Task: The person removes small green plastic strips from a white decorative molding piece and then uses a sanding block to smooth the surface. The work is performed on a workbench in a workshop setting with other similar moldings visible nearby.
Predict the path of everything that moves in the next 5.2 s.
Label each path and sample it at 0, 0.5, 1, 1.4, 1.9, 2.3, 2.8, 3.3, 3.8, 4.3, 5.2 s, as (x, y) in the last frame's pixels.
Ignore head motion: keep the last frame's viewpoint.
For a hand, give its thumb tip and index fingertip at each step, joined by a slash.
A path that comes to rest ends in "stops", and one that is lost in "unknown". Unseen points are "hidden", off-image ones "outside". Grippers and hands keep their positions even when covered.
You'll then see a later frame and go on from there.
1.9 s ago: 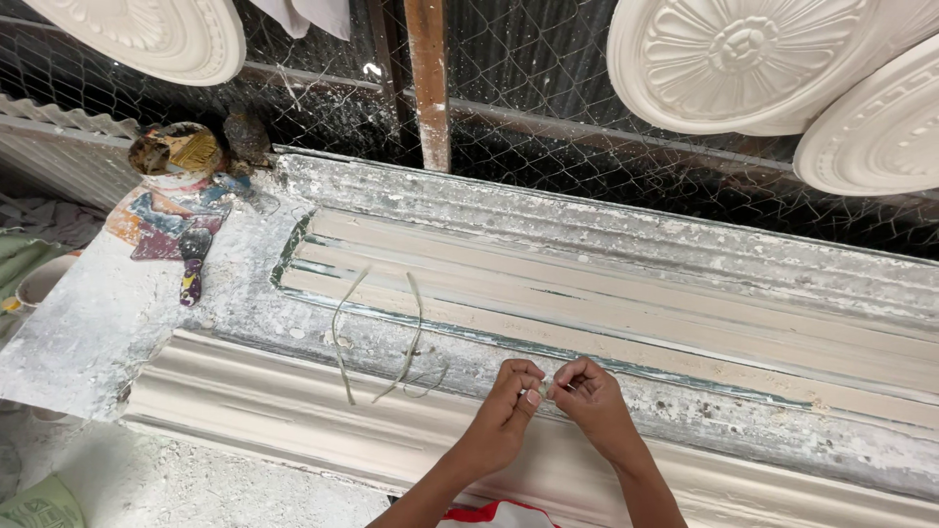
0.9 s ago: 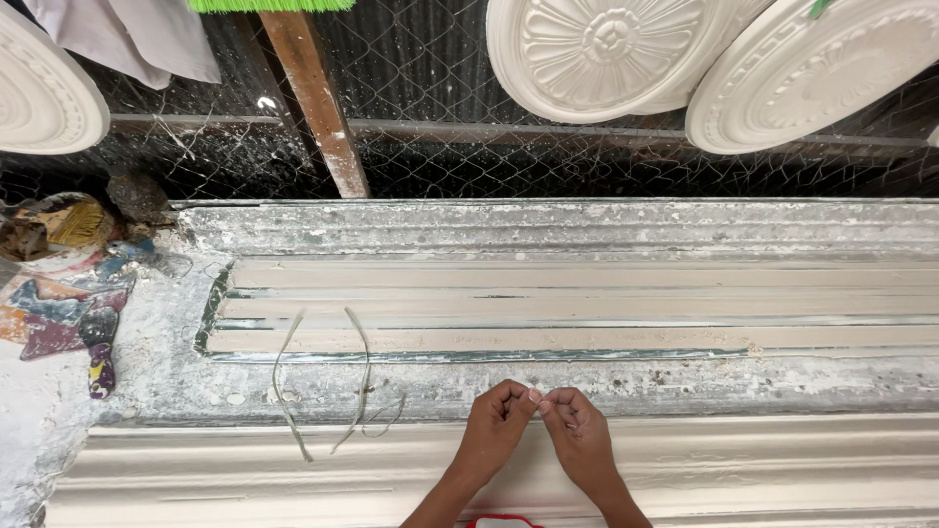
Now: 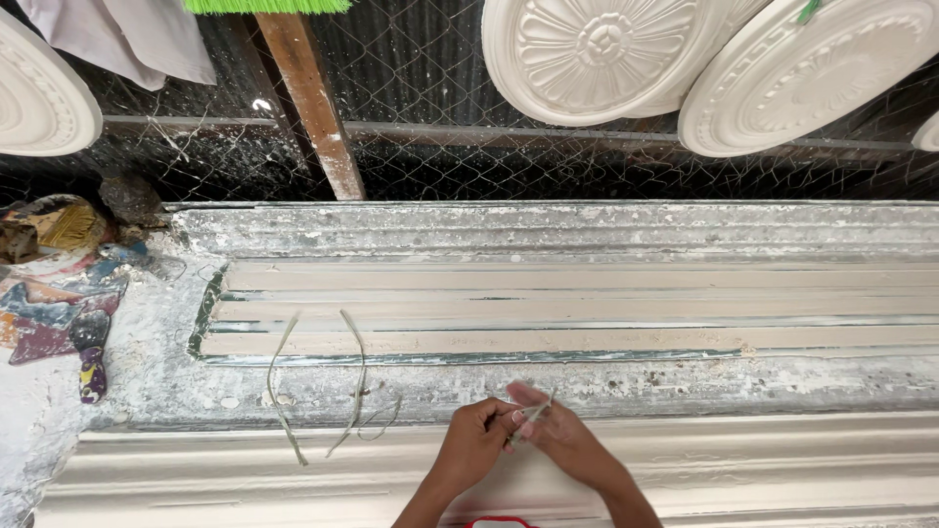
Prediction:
thin green plastic strip: (528, 419) (542, 420) (512, 412) (541, 435) (524, 402) (529, 424) (519, 406) (507, 420) (492, 416) (496, 418) (501, 445)
left hand: (518, 415)/(524, 421) (515, 413)/(503, 443) (480, 398)/(500, 397) (537, 470)/(549, 473) (484, 403)/(500, 422) (531, 452)/(523, 457) (474, 409)/(494, 417) (488, 414)/(477, 420) (470, 425)/(476, 423) (480, 411)/(471, 418) (472, 443)/(472, 457)
right hand: (524, 419)/(509, 394) (567, 415)/(567, 431) (548, 406)/(539, 405) (556, 399)/(559, 402) (557, 395)/(560, 404) (548, 389)/(554, 395) (551, 391)/(555, 398) (535, 425)/(544, 424) (534, 409)/(538, 413) (519, 414)/(526, 415) (531, 435)/(531, 431)

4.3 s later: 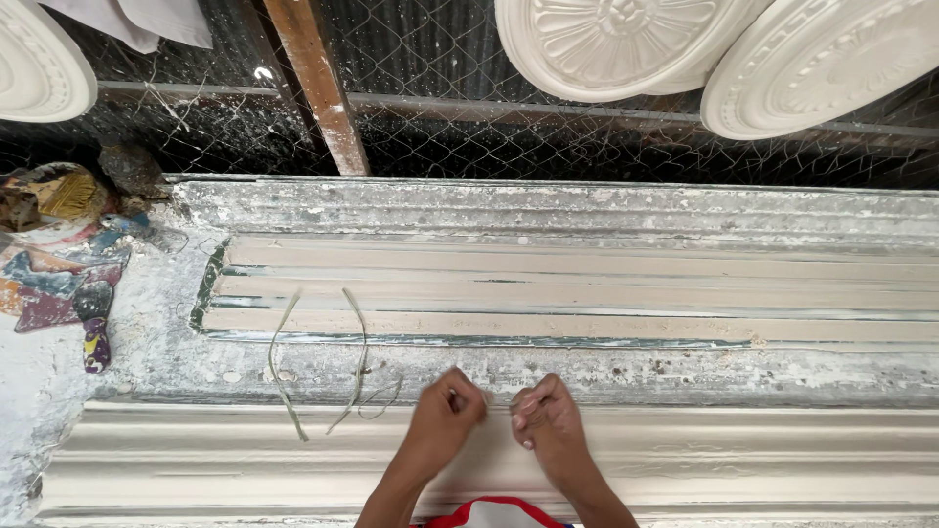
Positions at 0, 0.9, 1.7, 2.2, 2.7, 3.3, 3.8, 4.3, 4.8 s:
thin green plastic strip: (499, 406) (503, 430) hidden hidden hidden hidden hidden hidden hidden
thin green plastic strip: (362, 361) (362, 361) (372, 351) (361, 332) (553, 384) (548, 399) (536, 385) (514, 398) (447, 384)
left hand: (483, 399)/(474, 405) (474, 428)/(474, 442) (365, 384)/(352, 382) (349, 350)/(345, 348) (523, 434)/(525, 423) (514, 401)/(532, 409) (526, 404)/(527, 426) (489, 416)/(508, 387) (436, 394)/(441, 390)
right hand: (523, 403)/(530, 404) (534, 421)/(533, 417) (537, 420)/(539, 410) (548, 405)/(543, 396) (555, 368)/(539, 367) (554, 376)/(538, 387) (550, 375)/(528, 372) (516, 405)/(513, 416) (507, 383)/(494, 373)

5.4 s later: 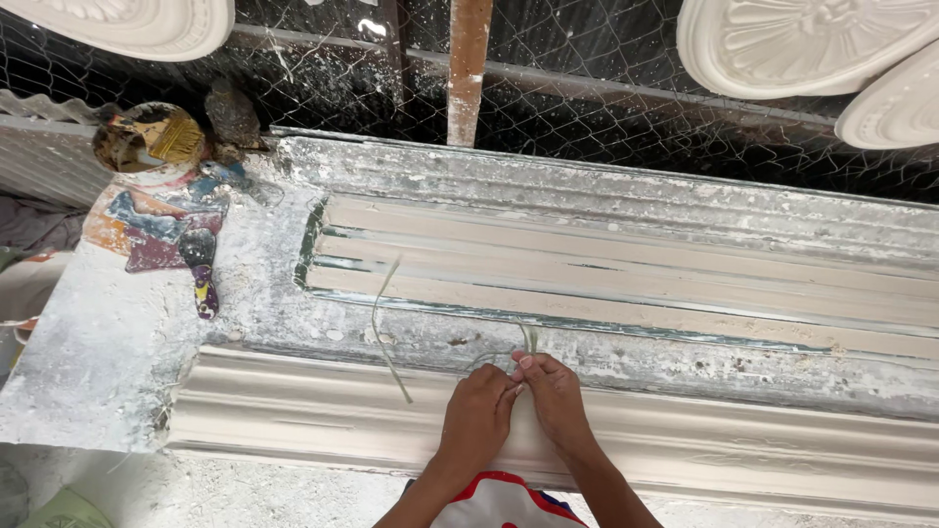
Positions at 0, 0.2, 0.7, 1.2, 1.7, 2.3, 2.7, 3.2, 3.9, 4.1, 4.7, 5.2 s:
thin green plastic strip: (527, 352) (518, 346) (515, 402) (460, 372) (453, 363) (449, 351) (452, 352) (454, 354) (469, 353) (461, 353) (461, 364) (452, 348)
left hand: (515, 389)/(513, 387) (507, 391)/(503, 385) (502, 426)/(508, 420) (449, 372)/(453, 375) (435, 355)/(432, 351) (436, 357)/(443, 349) (440, 354)/(448, 356) (452, 358)/(455, 366) (458, 361)/(463, 346) (454, 359)/(458, 349) (446, 362)/(440, 380) (429, 346)/(438, 334)
right hand: (526, 359)/(516, 369) (516, 359)/(512, 372) (506, 409)/(497, 410) (466, 372)/(470, 365) (458, 364)/(472, 353) (461, 357)/(463, 353) (462, 355)/(460, 344) (464, 358)/(461, 350) (484, 358)/(483, 351) (500, 341)/(498, 335) (499, 354)/(494, 374) (488, 348)/(486, 351)

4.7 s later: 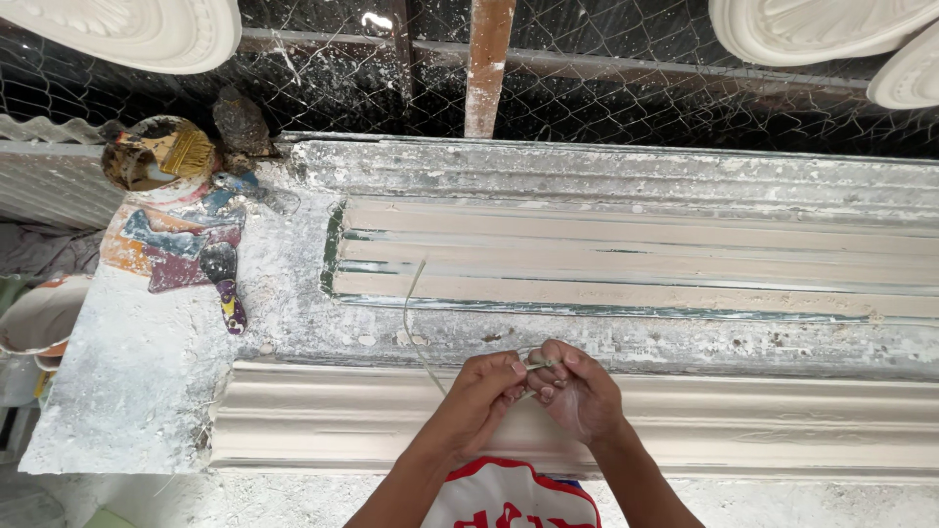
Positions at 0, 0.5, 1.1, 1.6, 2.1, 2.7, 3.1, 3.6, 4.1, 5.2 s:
thin green plastic strip: (534, 368) (517, 352) (516, 360) (555, 378) (503, 366) (542, 382) (497, 382) (510, 368) stops
thin green plastic strip: (405, 323) (405, 323) (405, 323) (405, 323) (405, 323) (405, 323) (405, 323) (405, 323) (405, 322) (538, 375)
left hand: (521, 368)/(515, 386) (496, 351)/(503, 338) (507, 355)/(516, 341) (542, 407)/(548, 413) (495, 335)/(482, 339) (532, 393)/(528, 398) (474, 335)/(469, 329) (502, 376)/(490, 378) (435, 353)/(430, 343) (508, 427)/(532, 423)
right hand: (572, 354)/(567, 375) (553, 348)/(550, 351) (542, 380)/(548, 383) (568, 355)/(570, 361) (520, 387)/(528, 389) (555, 356)/(558, 359) (511, 401)/(519, 401) (528, 346)/(527, 350) (547, 339)/(565, 325) (546, 326)/(538, 330)

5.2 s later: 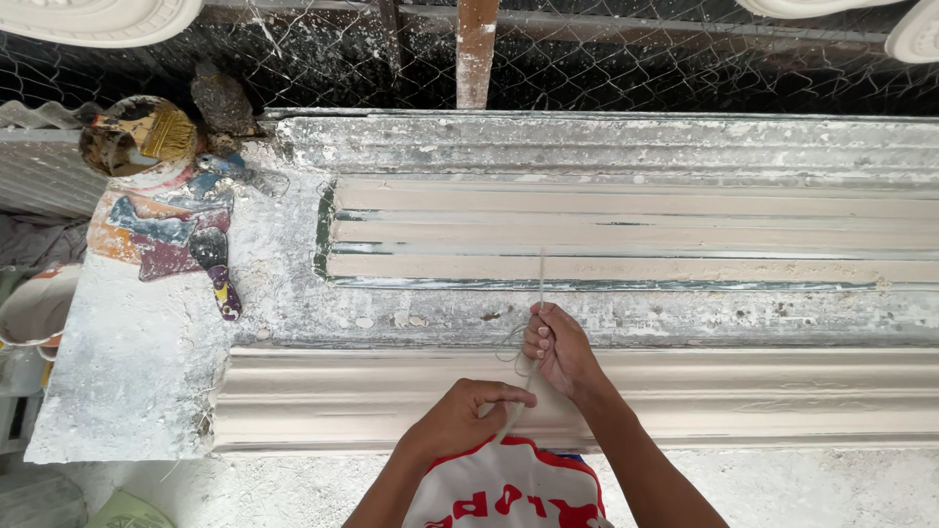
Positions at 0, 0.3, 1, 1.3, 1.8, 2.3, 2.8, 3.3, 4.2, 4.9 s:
thin green plastic strip: (534, 359) (540, 326) (516, 335) (515, 339) (510, 350) (510, 320) (531, 329) (535, 338) (546, 403) (539, 372)
left hand: (506, 410)/(530, 405) (514, 385)/(527, 386) (514, 344)/(522, 356) (518, 346)/(522, 360) (491, 366)/(506, 350) (485, 332)/(490, 335) (514, 355)/(511, 356) (527, 375)/(528, 367) (543, 421)/(548, 411) (525, 355)/(528, 362)
right hand: (544, 306)/(536, 311) (547, 303)/(536, 314) (532, 323)/(507, 325) (522, 325)/(506, 333) (513, 357)/(507, 357) (539, 347)/(526, 324) (525, 334)/(509, 329) (532, 349)/(521, 351) (542, 401)/(541, 412) (536, 356)/(537, 355)

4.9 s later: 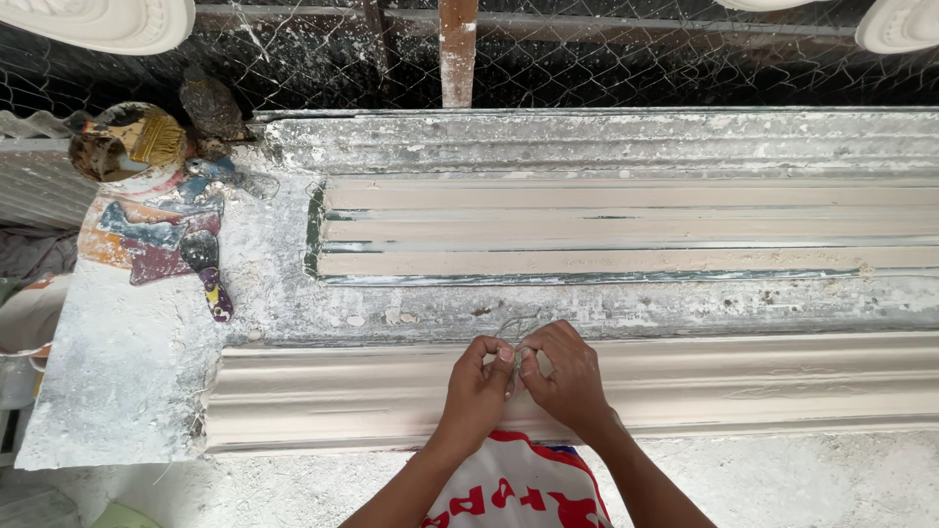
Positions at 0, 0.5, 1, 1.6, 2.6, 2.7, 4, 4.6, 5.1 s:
thin green plastic strip: (516, 362) (527, 361) (521, 353) (512, 345) (518, 353) (520, 350) (527, 364) (507, 342) (527, 354)
left hand: (512, 352)/(516, 359) (515, 351)/(517, 355) (515, 360)/(520, 351) (504, 345)/(514, 348) (517, 358)/(518, 350) (517, 358)/(520, 353) (502, 359)/(500, 383) (482, 334)/(493, 329) (507, 366)/(522, 363)
right hand: (523, 353)/(525, 351) (528, 358)/(537, 350) (531, 357)/(534, 355) (519, 362)/(518, 342) (534, 346)/(529, 340) (534, 347)/(529, 341) (553, 355)/(557, 371) (543, 341)/(526, 342) (553, 332)/(548, 336)

